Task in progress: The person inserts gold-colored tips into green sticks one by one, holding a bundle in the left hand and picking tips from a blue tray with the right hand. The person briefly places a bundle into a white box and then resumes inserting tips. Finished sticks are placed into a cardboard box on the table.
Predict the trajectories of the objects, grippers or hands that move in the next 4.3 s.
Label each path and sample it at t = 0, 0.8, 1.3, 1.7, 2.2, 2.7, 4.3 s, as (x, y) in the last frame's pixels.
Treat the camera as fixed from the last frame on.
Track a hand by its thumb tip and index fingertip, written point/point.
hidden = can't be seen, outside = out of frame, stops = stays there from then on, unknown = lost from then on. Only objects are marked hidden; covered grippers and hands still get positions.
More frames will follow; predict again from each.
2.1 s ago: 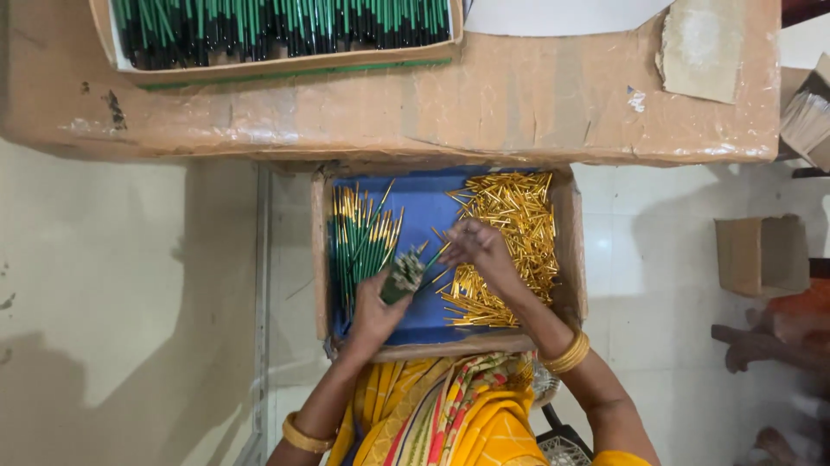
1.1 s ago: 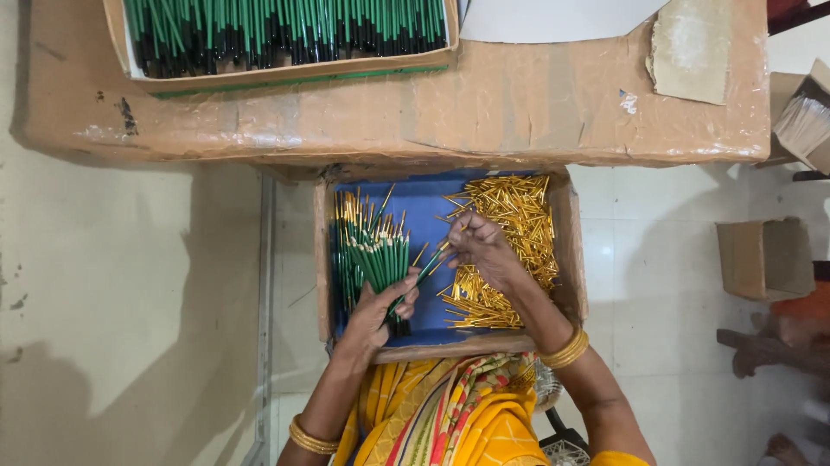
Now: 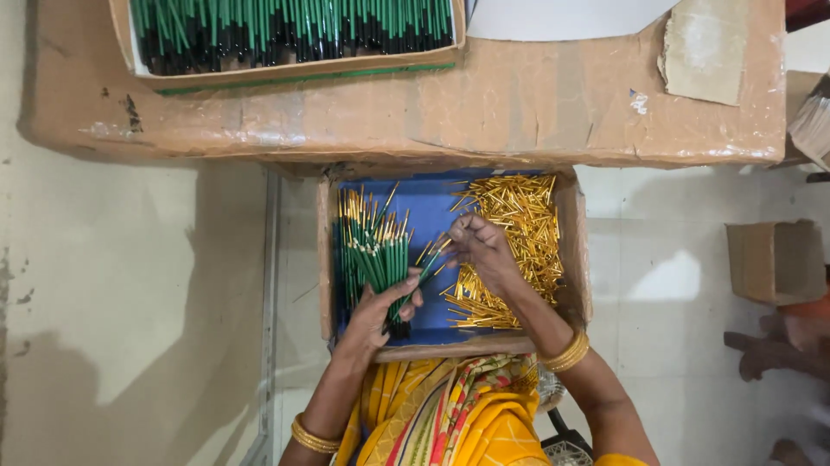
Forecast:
bundle of green sticks: (385, 278) (375, 286) (390, 275) (391, 296) (388, 274) (395, 277) (383, 297)
left hand: (413, 281)/(418, 271) (395, 297)/(397, 286) (418, 283)/(421, 273) (401, 302)/(392, 285) (413, 282)/(415, 269) (420, 284)/(420, 276) (398, 305)/(393, 295)
right hand: (455, 231)/(453, 232) (458, 214)/(448, 202) (455, 236)/(454, 240) (445, 212)/(447, 205) (450, 218)/(449, 218) (449, 239)/(448, 242) (469, 230)/(463, 212)

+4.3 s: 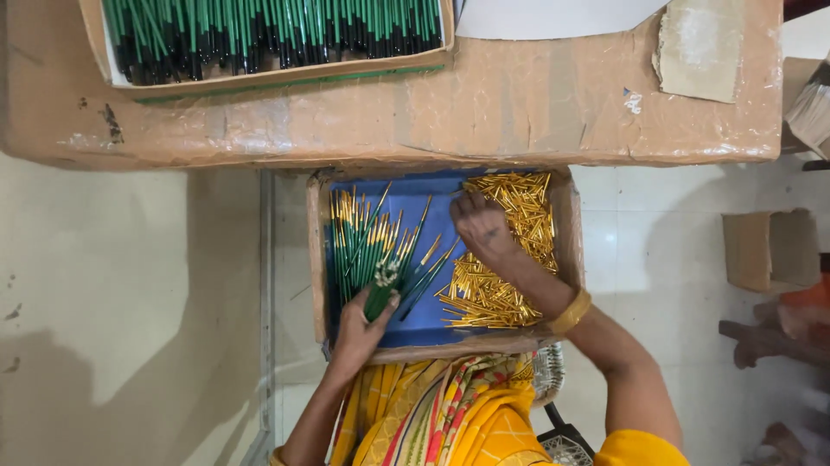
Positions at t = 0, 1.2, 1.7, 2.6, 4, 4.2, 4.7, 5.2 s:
bundle of green sticks: (380, 293) (390, 289) (382, 281) (378, 296) (396, 284) (376, 283) (377, 285) (375, 293)
left hand: (394, 300)/(390, 291) (399, 295)/(392, 281) (406, 281)/(414, 267) (390, 302)/(381, 292) (388, 304)/(384, 273) (393, 291)/(395, 277) (410, 290)/(412, 280) (388, 300)/(380, 291)
right hand: (466, 224)/(459, 206) (461, 228)/(453, 213) (447, 229)/(446, 229) (464, 203)/(462, 194) (462, 218)/(458, 209) (448, 220)/(450, 210) (443, 243)/(446, 246) (459, 235)/(452, 223)

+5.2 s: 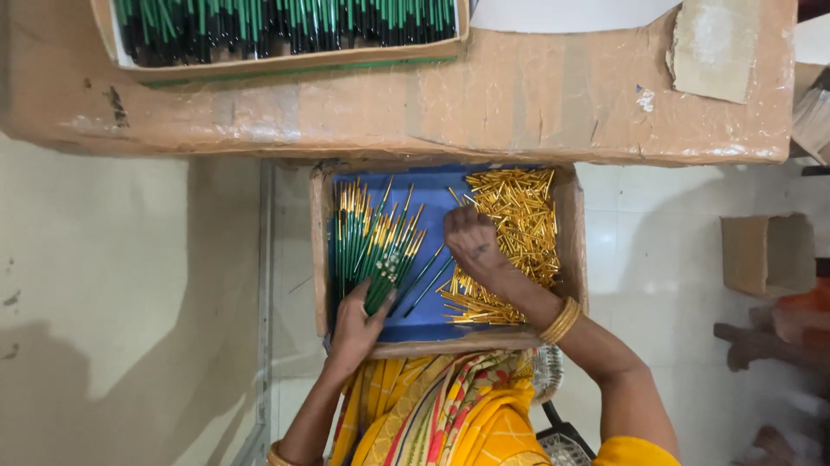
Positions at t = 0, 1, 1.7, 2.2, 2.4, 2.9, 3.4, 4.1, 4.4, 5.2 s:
bundle of green sticks: (380, 286) (405, 294) (373, 277) (388, 271) (404, 279) (372, 276) (394, 276) (384, 271) (384, 270) (388, 251)
left hand: (393, 294)/(386, 285) (404, 301)/(403, 277) (399, 282)/(401, 269) (415, 279)/(420, 269) (418, 287)/(416, 275) (397, 288)/(398, 279) (420, 284)/(426, 271) (401, 281)/(403, 275) (402, 277)/(406, 271) (409, 267)/(409, 259)
right hand: (467, 231)/(460, 219) (443, 248)/(443, 253) (459, 204)/(462, 197) (451, 235)/(448, 237) (442, 242)/(440, 249) (435, 211)/(439, 208) (467, 229)/(462, 235) (479, 221)/(478, 211) (488, 210)/(501, 218) outside

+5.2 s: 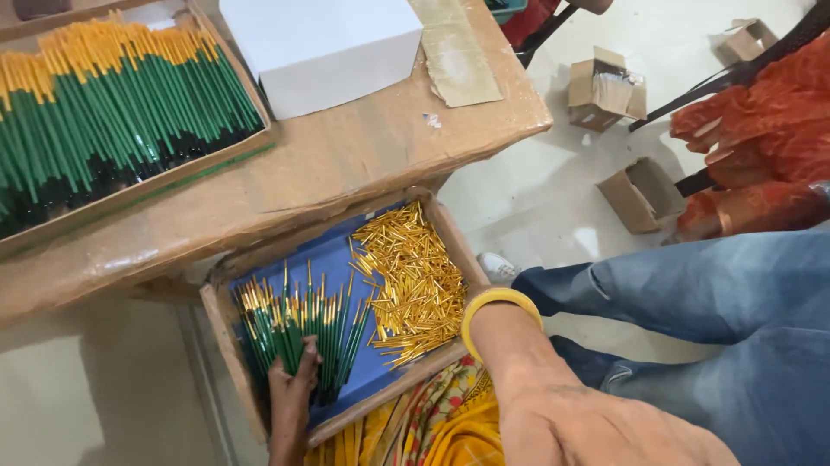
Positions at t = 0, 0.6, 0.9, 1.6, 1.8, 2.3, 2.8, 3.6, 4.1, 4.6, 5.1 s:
bundle of green sticks: (288, 343) (296, 344) (288, 342) outside outside outside (328, 327) (289, 333) (328, 337) (295, 348) (302, 346)
left hand: (312, 346)/(314, 340) (315, 346)/(318, 339) (311, 347)/(313, 339) (8, 213)/(8, 197) outside outside (340, 337)/(343, 324) (312, 330)/(316, 313) (333, 347)/(329, 326) (315, 352)/(320, 344) (325, 342)/(330, 333)
right hand: outside outside (473, 371)/(464, 379) (328, 298)/(330, 300) (337, 303)/(334, 306) (349, 304)/(344, 305) (362, 254)/(357, 247) (337, 269)/(335, 270) (345, 294)/(350, 299) (346, 261)/(338, 254) (341, 289)/(341, 291)

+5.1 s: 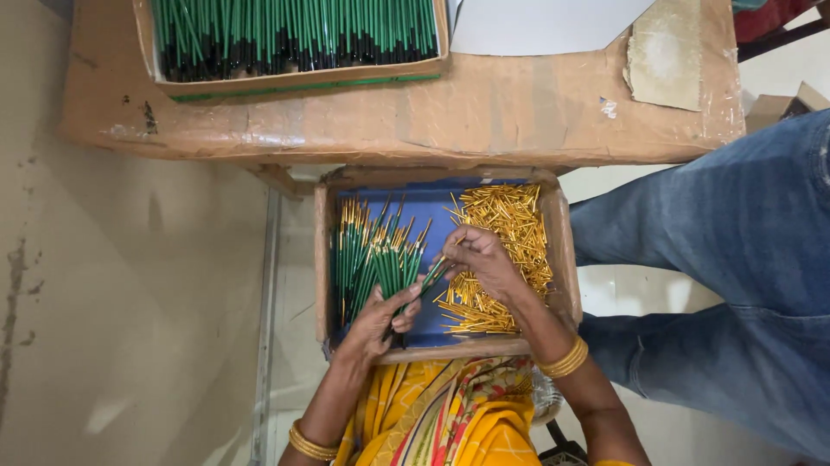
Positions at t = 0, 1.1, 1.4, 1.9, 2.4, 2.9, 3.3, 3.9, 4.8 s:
bundle of green sticks: (394, 281) outside (292, 75) (391, 245) (380, 240) (385, 252) (395, 262) (372, 275) (380, 268)
left hand: (416, 287)/(422, 281) outside (329, 95)/(344, 89) (410, 251)/(420, 249) (398, 250)/(403, 244) (406, 260)/(409, 245) (414, 269)/(425, 260) (381, 288)/(386, 275) (400, 281)/(403, 266)
right hand: (449, 246)/(447, 248) (454, 215)/(454, 210) (460, 220)/(460, 211) (464, 222)/(462, 212) (463, 212)/(457, 201) (455, 215)/(457, 208) (462, 227)/(458, 231) (439, 221)/(440, 213) (449, 221)/(447, 216)

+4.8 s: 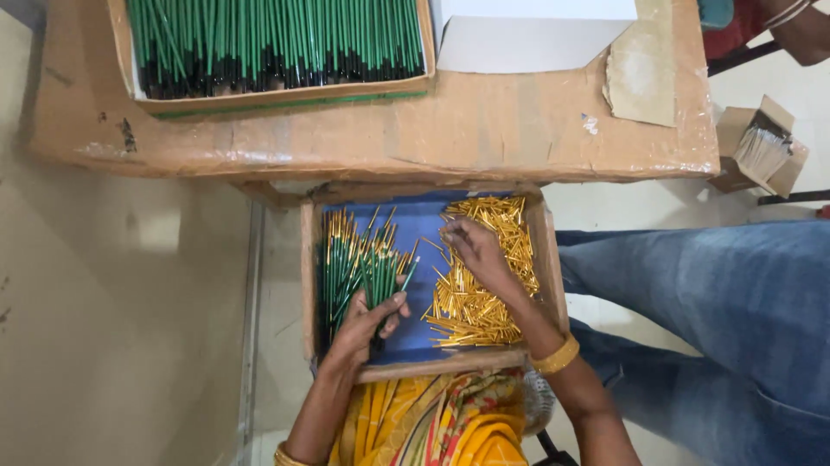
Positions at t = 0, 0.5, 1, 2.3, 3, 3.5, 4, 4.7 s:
bundle of green sticks: (381, 285) (396, 282) (380, 286) (376, 292) (391, 281) (393, 300) (375, 284) (406, 294)
left hand: (402, 299)/(404, 282) (416, 295)/(424, 281) (377, 306)/(383, 285) (388, 302)/(391, 294) (407, 291)/(416, 282) (395, 308)/(398, 294) (391, 290)/(391, 281) (408, 301)/(410, 287)
right hand: (450, 237)/(448, 233) (458, 244)/(453, 248) (440, 249)/(437, 237) (463, 221)/(459, 209) (452, 244)/(452, 247) (432, 260)/(434, 263) (450, 225)/(447, 213) (438, 249)/(440, 256)

